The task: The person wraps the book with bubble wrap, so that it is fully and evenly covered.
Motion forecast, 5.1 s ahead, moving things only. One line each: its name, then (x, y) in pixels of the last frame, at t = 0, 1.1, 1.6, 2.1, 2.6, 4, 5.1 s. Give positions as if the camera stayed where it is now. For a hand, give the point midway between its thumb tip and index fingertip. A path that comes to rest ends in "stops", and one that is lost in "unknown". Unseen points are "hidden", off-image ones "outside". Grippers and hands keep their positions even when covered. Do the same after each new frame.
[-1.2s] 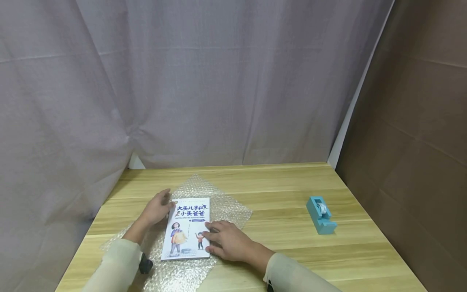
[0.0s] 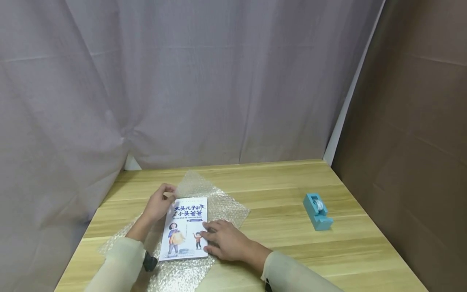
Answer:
left hand: (185, 192) (186, 206) (193, 208) (200, 211) (200, 212) (193, 220) (169, 284)
right hand: (210, 239) (210, 239) (210, 238) (210, 238) (208, 228) (202, 233) (202, 234)

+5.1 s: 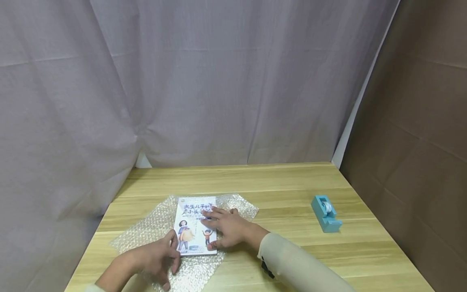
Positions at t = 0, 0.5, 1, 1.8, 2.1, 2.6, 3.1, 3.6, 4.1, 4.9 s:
left hand: (180, 279) (174, 282) (172, 281) (169, 270) (174, 256) (186, 256) (188, 243) (191, 233) (193, 229) (197, 225)

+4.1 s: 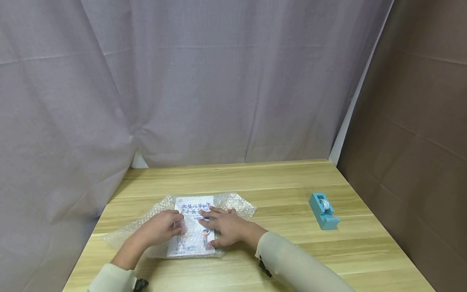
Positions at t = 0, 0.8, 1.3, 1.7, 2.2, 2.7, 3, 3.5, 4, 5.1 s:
left hand: (191, 229) (195, 225) (195, 227) (196, 227) (200, 225) (200, 226) (200, 226) (195, 222) unknown

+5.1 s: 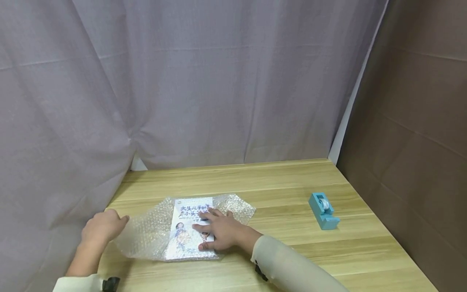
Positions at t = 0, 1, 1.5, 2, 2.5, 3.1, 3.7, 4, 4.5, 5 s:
clear bubble wrap sheet: (185, 227) (197, 226) (201, 227) stops
left hand: (133, 222) (177, 211) (196, 212) (206, 218) (209, 219) (201, 223) (205, 225) (208, 225) (211, 224) (213, 217)

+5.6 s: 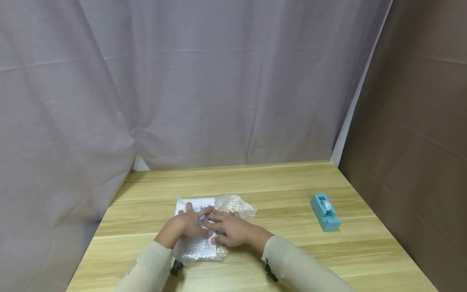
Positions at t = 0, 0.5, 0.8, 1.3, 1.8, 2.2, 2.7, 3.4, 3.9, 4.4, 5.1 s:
left hand: (220, 219) (220, 219) (220, 219) (220, 220) (221, 219) (220, 219) (218, 220) (212, 225) (215, 225) (210, 214) (205, 214)
right hand: (214, 230) (234, 216) (254, 205) (260, 207) (250, 197) (241, 194) (232, 197) (228, 200) (225, 202) (215, 207) (219, 214)

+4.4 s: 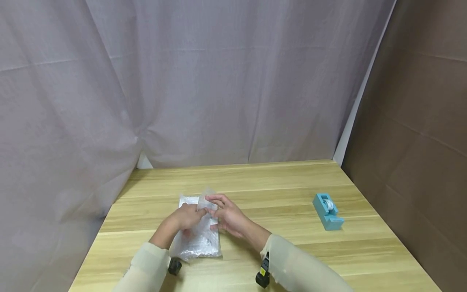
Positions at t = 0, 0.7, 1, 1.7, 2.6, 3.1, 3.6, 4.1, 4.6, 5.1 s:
left hand: (212, 212) (208, 212) (207, 211) (205, 206) (215, 204) (214, 206) (214, 207) stops
right hand: (218, 205) (222, 212) (219, 217) (215, 221) stops

